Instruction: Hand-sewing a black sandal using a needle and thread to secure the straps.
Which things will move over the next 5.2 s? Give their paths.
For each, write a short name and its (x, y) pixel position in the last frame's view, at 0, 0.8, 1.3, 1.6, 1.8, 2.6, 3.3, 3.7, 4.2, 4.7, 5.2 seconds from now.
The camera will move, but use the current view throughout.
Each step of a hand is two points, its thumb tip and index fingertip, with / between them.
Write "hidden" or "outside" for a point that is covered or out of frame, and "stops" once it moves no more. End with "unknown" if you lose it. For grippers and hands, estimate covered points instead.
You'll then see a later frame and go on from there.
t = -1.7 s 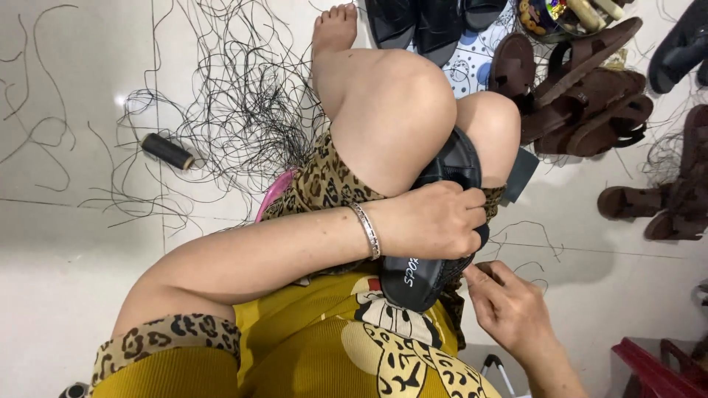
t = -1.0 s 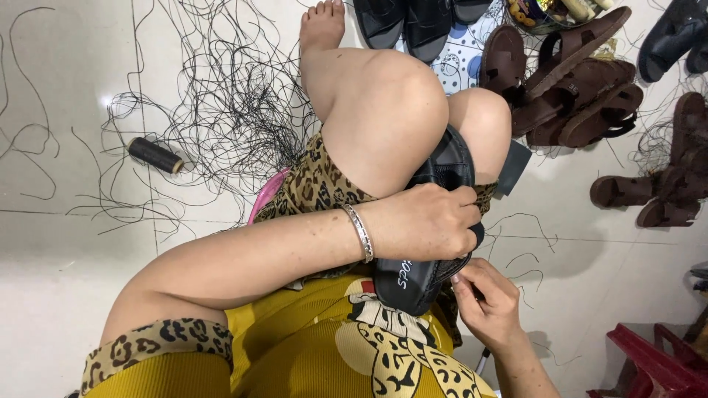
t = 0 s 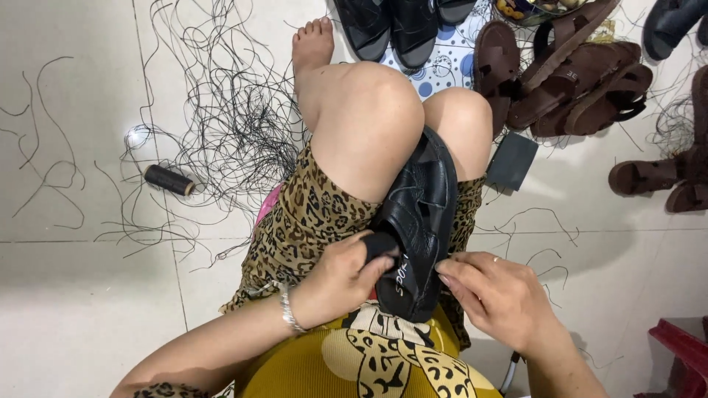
black slide sandal: (420, 223) (416, 224) (418, 210) (407, 219) (411, 224) (415, 229) (415, 229) (414, 229) (416, 225) (420, 235) (416, 238)
wooden-handled sewing awl: (451, 274) (495, 294) (493, 272) (498, 287) (485, 317) (649, 358) (474, 278) (458, 283) (460, 277) hidden hidden
black sewing thread strand: hidden (463, 274) (478, 254) (469, 243) (459, 272) hidden (476, 262) hidden hidden hidden hidden
left hand: (388, 270)/(374, 278) (402, 252)/(404, 240) (452, 250)/(448, 251) (436, 250)/(418, 250) (406, 262)/(405, 261) (325, 306)/(327, 316) (234, 101)/(255, 132) (391, 297)/(381, 302) (414, 294)/(406, 296) (418, 292)/(394, 282) (355, 308)/(343, 314)
right hand: (448, 278)/(446, 265) (481, 290)/(472, 294) (488, 265)/(481, 252) (495, 270)/(484, 240) (479, 300)/(476, 306) (691, 308)/(684, 297) (475, 261)/(465, 277) (466, 300)/(448, 269) (471, 293)/(446, 267) (448, 288)/(449, 274) (438, 287)/(443, 275)

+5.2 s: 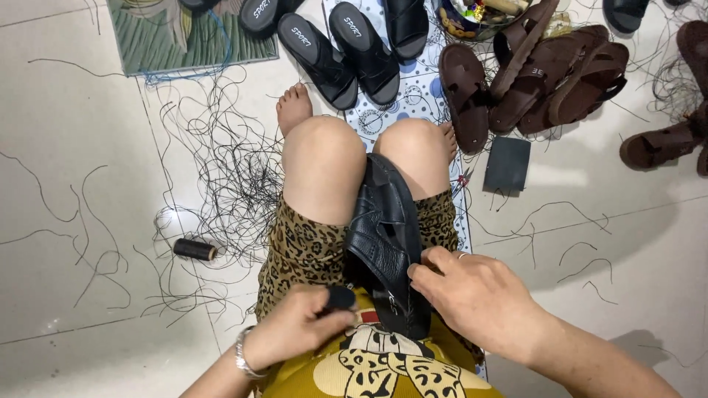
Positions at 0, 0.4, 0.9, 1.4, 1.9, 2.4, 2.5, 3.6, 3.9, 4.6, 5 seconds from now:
black slide sandal: (389, 243) (387, 235) (369, 243) (379, 239) (384, 240) (381, 243) (381, 243) (381, 243) (381, 243) (388, 236) (390, 236)
wooden-handled sewing awl: hidden hidden (480, 272) (460, 313) (592, 310) (670, 308) (608, 278) (497, 275) (471, 266) (451, 279) (438, 277)
black sewing thread strand: hidden hidden (431, 270) (420, 304) (508, 292) (586, 281) (575, 279) (449, 252) hidden hidden hidden
left hand: (353, 320)/(343, 327) (347, 304)/(351, 298) (351, 289)/(344, 274) (332, 279)/(335, 261) (327, 276)/(334, 264) (305, 267)/(288, 250) (350, 289)/(322, 272) (251, 241)/(274, 242) (325, 277)/(330, 263) (393, 303)/(363, 311) (392, 305)/(372, 312)
right hand: (421, 285)/(422, 272) (424, 273)/(430, 269) (506, 285)/(503, 280) (434, 328)/(443, 334) (476, 236)/(476, 232) (695, 295)/(704, 285) (619, 253)/(626, 239) (489, 246)/(482, 237) (475, 276)/(459, 245) (464, 295)/(436, 267) (455, 292)/(420, 269)

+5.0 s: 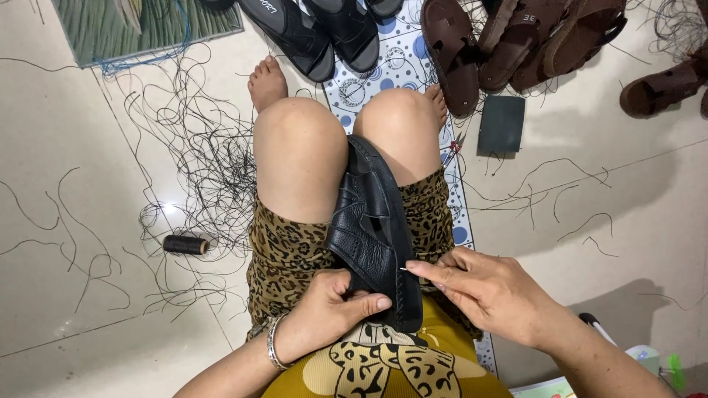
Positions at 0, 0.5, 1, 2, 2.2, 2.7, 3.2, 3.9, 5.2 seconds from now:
black slide sandal: (376, 232) (379, 221) (368, 232) (386, 224) (383, 225) (376, 225) (392, 219) (362, 232) (383, 231)
wooden-handled sewing awl: (429, 274) (443, 266) (448, 262) (458, 265) (457, 264) (431, 259) (432, 260) (498, 265) outside
left hand: (383, 305)/(363, 315) (401, 291)/(374, 305) (367, 266)/(343, 273) (411, 231)/(406, 233) (408, 236)/(403, 234) (345, 321)/(314, 329) (395, 272)/(383, 262) (332, 247)/(336, 226) (328, 280)/(314, 268)
right hand: (448, 288)/(409, 267) (460, 286)/(423, 251) (463, 284)/(421, 251) (448, 262)/(437, 257) (446, 262)/(439, 254) (429, 268)/(420, 252) (432, 264)/(421, 250) (484, 259)/(475, 261) outside

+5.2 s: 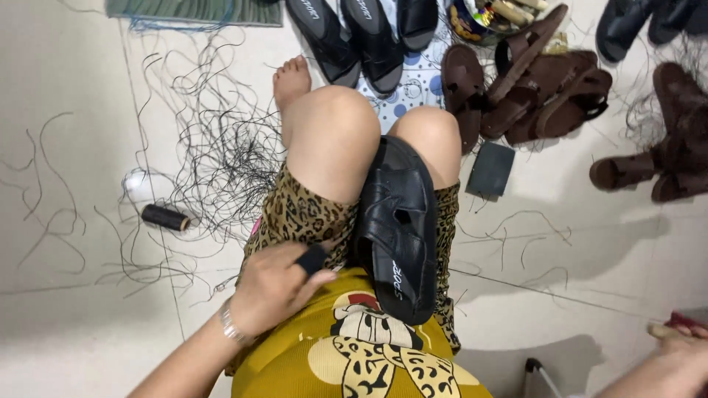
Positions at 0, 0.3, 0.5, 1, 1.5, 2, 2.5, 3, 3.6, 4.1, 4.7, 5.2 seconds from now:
black slide sandal: (398, 228) (398, 228) (398, 228) (398, 228) (405, 234) (401, 232) (393, 241) (378, 235) stops
wooden-handled sewing awl: (666, 332) (504, 290) (441, 300) (480, 264) (444, 275) hidden hidden hidden (463, 276) (442, 258) (628, 304) (460, 287)
black sewing thread strand: hidden hidden hidden (452, 241) hidden hidden hidden hidden (428, 260) (420, 249) (421, 265) (421, 280)
left hand: (333, 275)/(318, 261) (326, 295)/(348, 305) (297, 208)/(310, 190) (196, 144)/(196, 145) (405, 261)/(432, 226) (410, 268)/(439, 227) (341, 276)/(337, 270) (359, 264)/(353, 258) (335, 261)/(336, 234) (309, 251)/(313, 243) (321, 244)/(319, 237) (337, 306)/(344, 258)
right hand: outside (518, 265)/(520, 254) (432, 300)/(420, 298) (474, 240)/(471, 235) (456, 294)/(427, 268) (438, 298)/(420, 257) (419, 268)/(429, 263) (409, 244)/(415, 246) (444, 280)/(433, 279) (448, 244)/(445, 243) (622, 261)/(627, 243) (432, 290)/(427, 289)

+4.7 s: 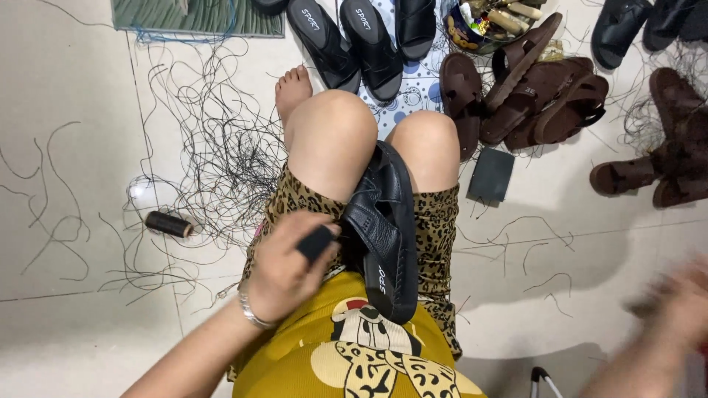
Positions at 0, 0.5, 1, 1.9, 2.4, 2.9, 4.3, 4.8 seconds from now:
black slide sandal: (384, 230) (384, 230) (384, 230) (396, 226) (399, 220) (400, 223) (402, 232) (412, 215)
wooden-handled sewing awl: (653, 301) (470, 279) (454, 259) (432, 256) (442, 252) (446, 254) (471, 257) (475, 241)
left hand: (331, 236)/(330, 229) (347, 294)/(354, 249) (347, 318)/(315, 328) (398, 291)/(386, 205) (414, 282)/(396, 205) (388, 238)/(391, 223) (429, 231)/(422, 222) (447, 211)/(438, 209)
right hand: (644, 255)/(649, 237) (442, 282)/(437, 282) (445, 234)/(443, 246) (448, 275)/(417, 249) (455, 272)/(428, 235) (463, 273)/(431, 236) (461, 257)/(449, 251) (460, 243)/(461, 214)

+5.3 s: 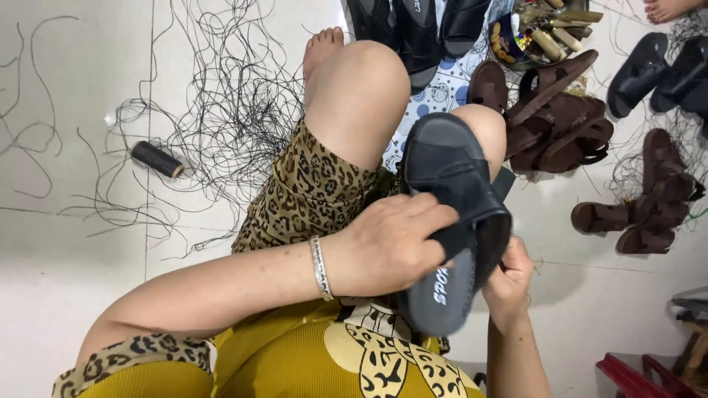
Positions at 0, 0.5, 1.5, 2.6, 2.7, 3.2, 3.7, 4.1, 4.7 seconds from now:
black slide sandal: (454, 219) (440, 225) (414, 230) (418, 237) (417, 236) (442, 229) (450, 219) (446, 221) (449, 207)
wooden-handled sewing awl: (480, 263) (468, 261) (461, 275) (472, 288) (481, 295) (501, 303) (494, 282) (484, 269) (476, 259)
black sewing thread strand: hidden hidden hidden hidden (444, 275) (469, 278) hidden hidden hidden
left hand: (451, 256)/(425, 253) (405, 288)/(421, 274) (398, 265)/(403, 253) (396, 280)/(392, 273) (394, 278)/(390, 273) (414, 235)/(437, 205) (491, 234)/(479, 226) (486, 228)/(485, 217) (499, 223)/(476, 219)
right hand: (477, 255)/(479, 239) (461, 266)/(464, 253) (463, 291)/(448, 260) (469, 304)/(454, 271) (496, 317)/(472, 277) (506, 288)/(495, 294) (488, 277)/(489, 254) (466, 262)/(466, 250) (483, 241)/(471, 248)

